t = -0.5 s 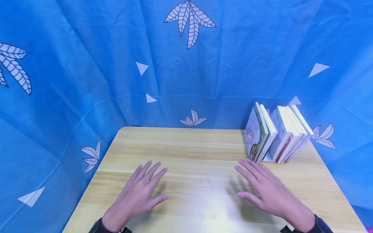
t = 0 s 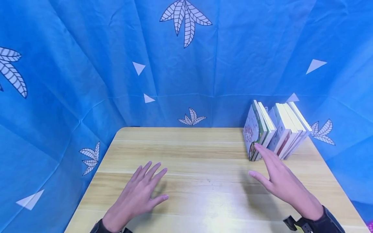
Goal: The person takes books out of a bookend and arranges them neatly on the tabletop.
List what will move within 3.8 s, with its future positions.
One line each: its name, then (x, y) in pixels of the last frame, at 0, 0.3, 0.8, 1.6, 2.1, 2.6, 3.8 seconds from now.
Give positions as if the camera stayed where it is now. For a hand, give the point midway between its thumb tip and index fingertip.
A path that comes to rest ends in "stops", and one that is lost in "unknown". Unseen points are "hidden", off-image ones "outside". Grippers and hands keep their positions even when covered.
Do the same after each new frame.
blue Diary of a Wimpy Kid book: (268, 128) (268, 128) (268, 128) (268, 128) (268, 128) (268, 129) (277, 134)
right hand: (248, 158) (263, 142) (277, 129) (273, 128) (268, 129) (268, 131) (287, 144)

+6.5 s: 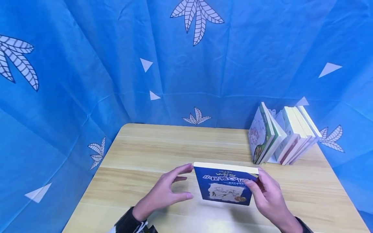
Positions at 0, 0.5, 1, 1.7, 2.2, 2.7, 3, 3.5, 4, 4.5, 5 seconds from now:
blue Diary of a Wimpy Kid book: (226, 184) (216, 189) (213, 188) (206, 176) (189, 162) (170, 147) (162, 144) (151, 142) (143, 140) (137, 143) (135, 145)
left hand: (189, 179) (198, 189) (196, 190) (186, 173) (171, 159) (153, 143) (144, 137) (134, 132) (125, 131) (119, 134) (117, 136)
right hand: (242, 176) (232, 180) (229, 180) (233, 172) (255, 164) (265, 162) (268, 160) (272, 156) (275, 149) (278, 145) (277, 143)

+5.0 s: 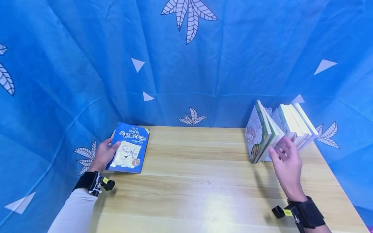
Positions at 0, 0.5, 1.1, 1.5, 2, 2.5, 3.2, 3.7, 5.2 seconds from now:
left hand: (109, 139) (107, 143) (105, 145) (104, 146) (104, 146) (105, 147) (107, 148) (110, 149) (110, 150)
right hand: (273, 142) (273, 141) (270, 141) (269, 141) (270, 142) (267, 141) (267, 138) (265, 139) (265, 142)

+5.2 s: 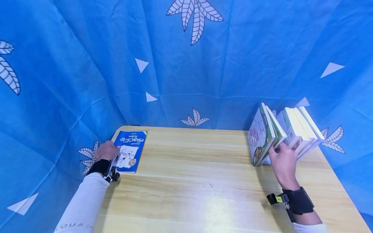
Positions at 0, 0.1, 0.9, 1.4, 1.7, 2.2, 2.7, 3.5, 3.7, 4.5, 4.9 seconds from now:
green and yellow cartoon book: (276, 134) (276, 134) (276, 134) (277, 136) (277, 137) (277, 141) (277, 144) (278, 147) (279, 148) (285, 150) (287, 151)
left hand: (112, 151) (112, 151) (110, 148) (109, 146) (109, 146) (109, 146) (110, 144) (119, 145) (121, 146) (128, 147) (130, 148)
right hand: (270, 146) (270, 146) (269, 145) (270, 147) (270, 148) (272, 153) (274, 158) (278, 158) (279, 158) (286, 159) (291, 160)

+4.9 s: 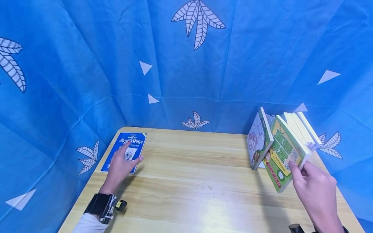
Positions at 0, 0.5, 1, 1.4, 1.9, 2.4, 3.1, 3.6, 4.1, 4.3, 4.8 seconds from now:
green and yellow cartoon book: (285, 153) (290, 153) (296, 154) (300, 155) (301, 158) (292, 159) (282, 159) (275, 159) (269, 160) (266, 161) (263, 162)
left hand: (131, 149) (131, 150) (131, 152) (132, 152) (132, 153) (134, 153) (138, 153) (142, 154) unknown
right hand: (289, 163) (296, 165) (309, 163) (315, 167) (317, 168) (307, 169) (296, 170) (288, 167) (283, 169) (280, 168) (276, 169)

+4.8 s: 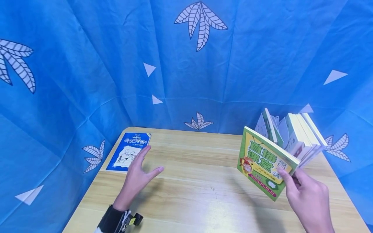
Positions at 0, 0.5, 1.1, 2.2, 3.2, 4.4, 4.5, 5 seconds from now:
green and yellow cartoon book: (266, 163) (261, 165) (251, 166) (239, 171) (236, 174) (225, 181) (224, 182) (220, 183)
left hand: (152, 156) (155, 157) (159, 158) (169, 161) (180, 165) (194, 172) (195, 173) (199, 177)
right hand: (279, 171) (274, 173) (265, 174) (251, 175) (250, 179) (243, 191) (242, 191) (237, 191)

